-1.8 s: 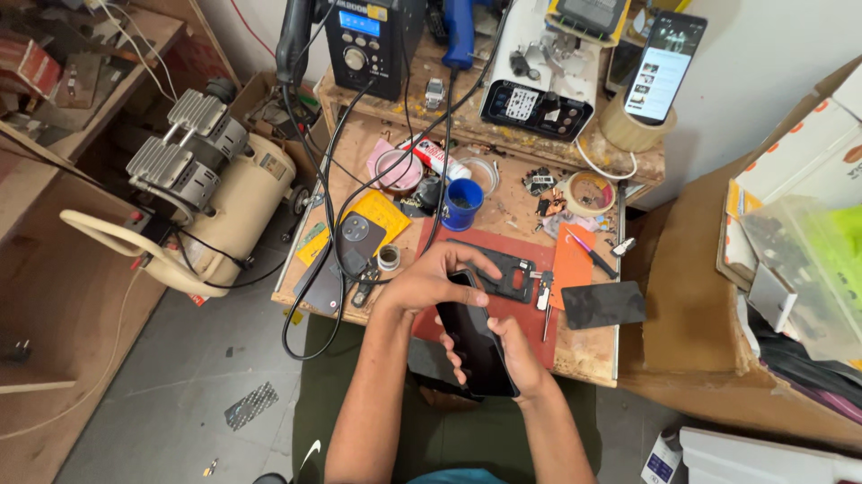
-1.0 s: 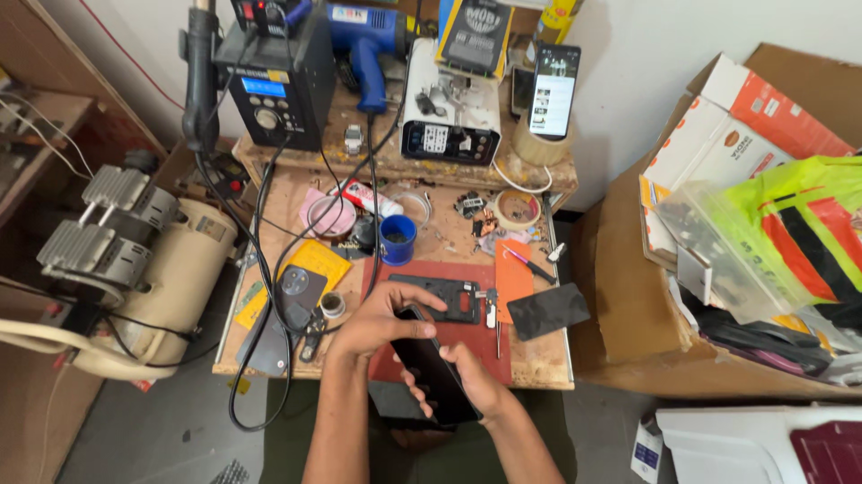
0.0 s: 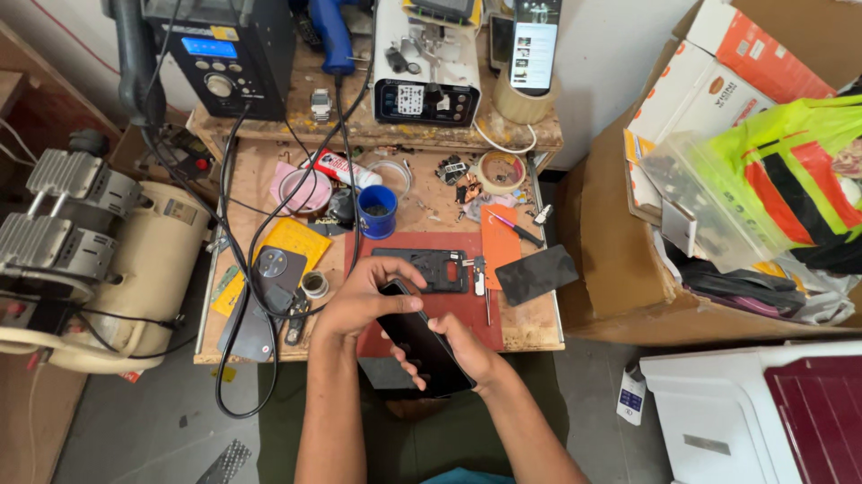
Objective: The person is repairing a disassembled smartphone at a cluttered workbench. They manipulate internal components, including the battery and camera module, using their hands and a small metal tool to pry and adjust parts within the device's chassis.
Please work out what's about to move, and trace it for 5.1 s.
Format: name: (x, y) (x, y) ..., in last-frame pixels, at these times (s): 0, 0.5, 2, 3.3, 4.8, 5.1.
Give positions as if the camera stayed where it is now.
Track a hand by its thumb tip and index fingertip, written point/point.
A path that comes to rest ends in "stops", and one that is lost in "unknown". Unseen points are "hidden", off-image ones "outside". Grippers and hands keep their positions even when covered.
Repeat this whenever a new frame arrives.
black smartphone with open back: (423, 339) (421, 337) (416, 331) (415, 333) (441, 310) (447, 305)
left hand: (417, 308)/(418, 288) (416, 307)/(417, 289) (414, 305)/(414, 286) (413, 306)/(421, 278) (441, 280)/(464, 274) (436, 293)/(451, 267)
right hand: (432, 321)/(394, 338) (429, 320)/(389, 335) (427, 315)/(384, 327) (425, 316)/(382, 328) (461, 285)/(477, 261) (479, 292)/(485, 278)

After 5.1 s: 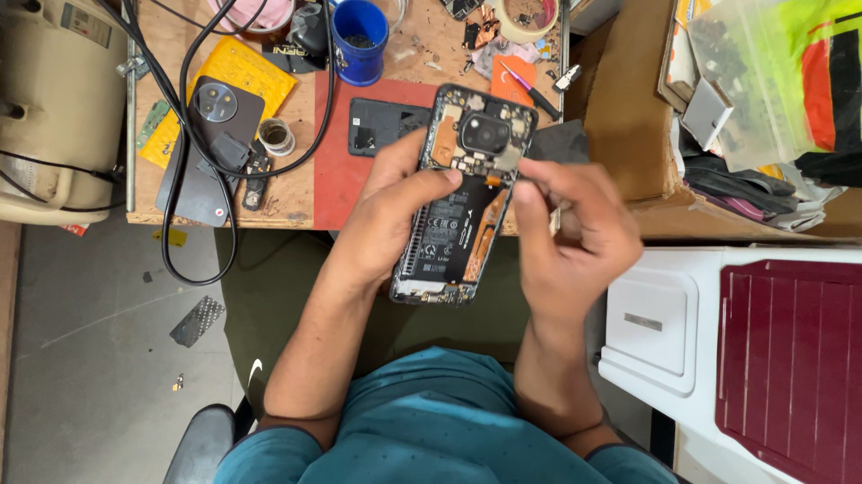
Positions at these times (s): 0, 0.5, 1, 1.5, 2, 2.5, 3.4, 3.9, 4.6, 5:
black smartphone with open back: (461, 196) (455, 173) (475, 154) (467, 147) (450, 148) (453, 149) (449, 154) (449, 145) (439, 149) (442, 162)
black camera module cover: (483, 133) (471, 123) (500, 138) (483, 128) (462, 112) (458, 109) (444, 105) (447, 115) (431, 105) (444, 111)
left hand: (448, 179)/(470, 140) (447, 172)/(462, 128) (471, 180)/(476, 131) (464, 167)/(472, 106) (442, 152)/(453, 119) (445, 143)/(454, 118) (435, 135)/(448, 121) (437, 141)/(445, 132) (421, 123)/(437, 123) (404, 116)/(444, 120)
right hand: (513, 186)/(525, 165) (499, 216)/(474, 157) (493, 171)/(489, 169) (479, 152)/(479, 157) (468, 145)/(467, 146) (481, 142)/(475, 128) (477, 138)/(474, 125) (490, 154)/(464, 134) (463, 133)/(460, 128) (445, 129)/(456, 84)

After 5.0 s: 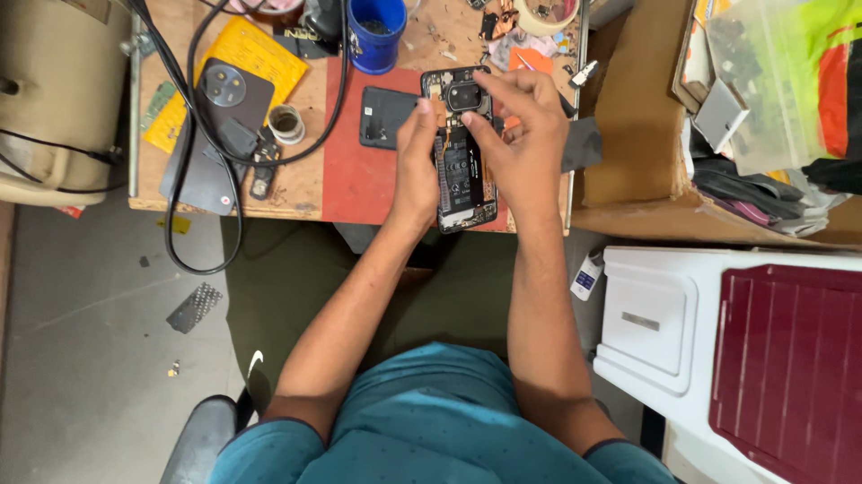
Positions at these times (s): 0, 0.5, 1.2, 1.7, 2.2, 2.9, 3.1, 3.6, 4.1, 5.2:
black smartphone with open back: (459, 151) (456, 151) (451, 154) (448, 212) (434, 221) (408, 215) (409, 216) (407, 186) (420, 186) (417, 191)
black camera module cover: (465, 97) (498, 159) (550, 193) (662, 202) (706, 250) (466, 125) (459, 132) (451, 128) stops
left hand: (422, 101)/(462, 107) (408, 98)/(458, 98) (386, 106)/(435, 95) (396, 172)/(435, 166) (395, 170)/(428, 165) (410, 182)/(418, 185) (410, 184)/(416, 188) (371, 164)/(408, 172) (391, 201)/(352, 152) (394, 225)/(370, 155)
right hand: (463, 116)/(479, 69) (520, 159)/(526, 172) (555, 190)/(574, 200) (641, 242)/(630, 224) (644, 250)/(643, 280) (475, 138)/(477, 135) (489, 131)/(484, 127) (409, 235)/(443, 169) (443, 226)/(429, 157) (505, 129)/(509, 122)

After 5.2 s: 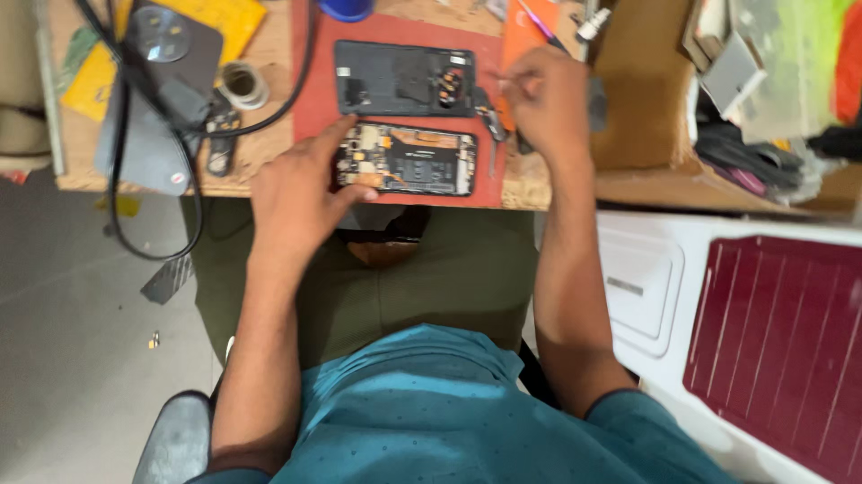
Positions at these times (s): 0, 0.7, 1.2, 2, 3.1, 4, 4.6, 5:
small metal pry tool: (496, 77) (388, 125) (385, 125) (387, 126) (392, 126) (386, 127) (390, 129) (386, 138)
left hand: (378, 198)/(349, 113) (370, 191)/(368, 136) (370, 183)/(374, 136) (366, 182)/(376, 135) (368, 187)/(376, 136) (367, 183)/(373, 135) (363, 185)/(373, 134) (370, 188)/(370, 136)
right hand: (506, 82)/(512, 74) (394, 115)/(384, 117) (398, 113)/(380, 119) (398, 119)/(384, 117) (402, 114)/(388, 115) (389, 119)/(386, 115) (394, 126)/(388, 118) (398, 131)/(388, 127)

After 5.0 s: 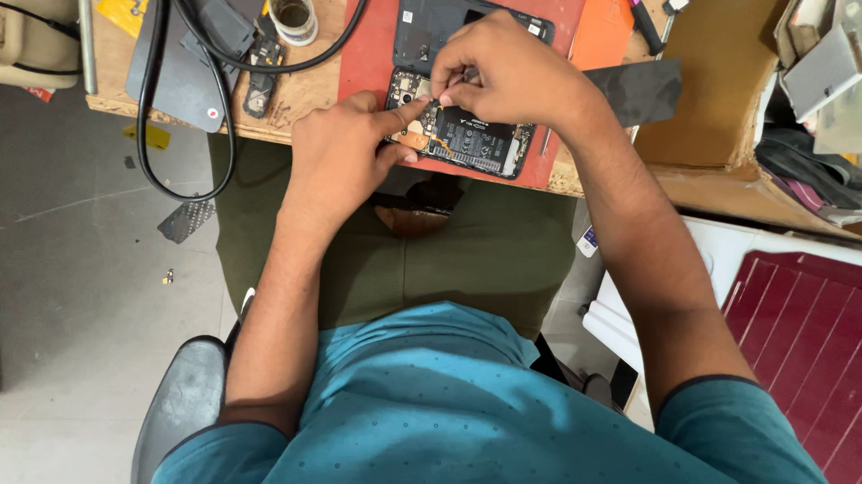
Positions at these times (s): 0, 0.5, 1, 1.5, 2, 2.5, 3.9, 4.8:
small metal pry tool: (438, 104) (434, 106) (452, 90) (436, 124) (432, 123) (433, 134) (447, 122) (612, 69)
left hand: (414, 157)/(424, 99) (415, 156)/(420, 100) (416, 157)/(423, 100) (417, 157)/(421, 99) (417, 156)/(417, 102) (415, 156)/(420, 96) (414, 155)/(420, 103) (407, 153)/(417, 133)
right hand: (453, 97)/(443, 92) (442, 94)/(431, 93) (461, 84)/(453, 77) (448, 112)/(437, 105) (441, 108)/(430, 106) (450, 122)/(439, 117) (460, 113)/(456, 104) (594, 67)/(605, 58)

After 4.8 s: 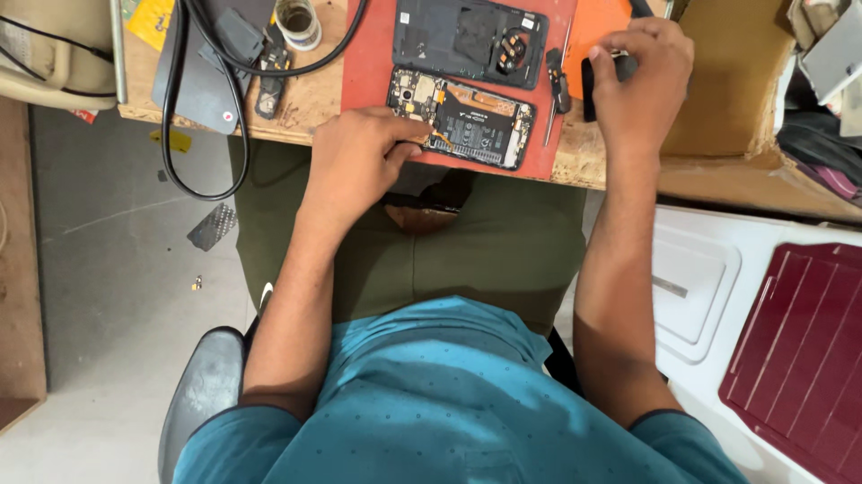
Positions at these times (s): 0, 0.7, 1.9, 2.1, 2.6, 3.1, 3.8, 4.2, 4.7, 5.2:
black smartphone with open back: (459, 120) (457, 120) (476, 151) (474, 150) (475, 133) (476, 130) (458, 131) (460, 135) (460, 141) (456, 158)
left hand: (417, 147)/(426, 128) (389, 107)/(382, 85) (414, 112)/(397, 86) (415, 110)/(392, 89) (405, 160)/(408, 76) (415, 156)/(413, 66) (450, 157)/(417, 66) (453, 158)/(426, 63) (454, 155)/(440, 65) (407, 131)/(431, 107)
right hand: (602, 57)/(612, 48) (467, 115)/(483, 110) (520, 178)/(465, 169) (522, 174)/(466, 172) (463, 196)/(511, 93) (470, 186)/(539, 91) (448, 192)/(522, 110) (446, 196)/(522, 115) (435, 195)/(516, 117) (521, 219)/(515, 144)

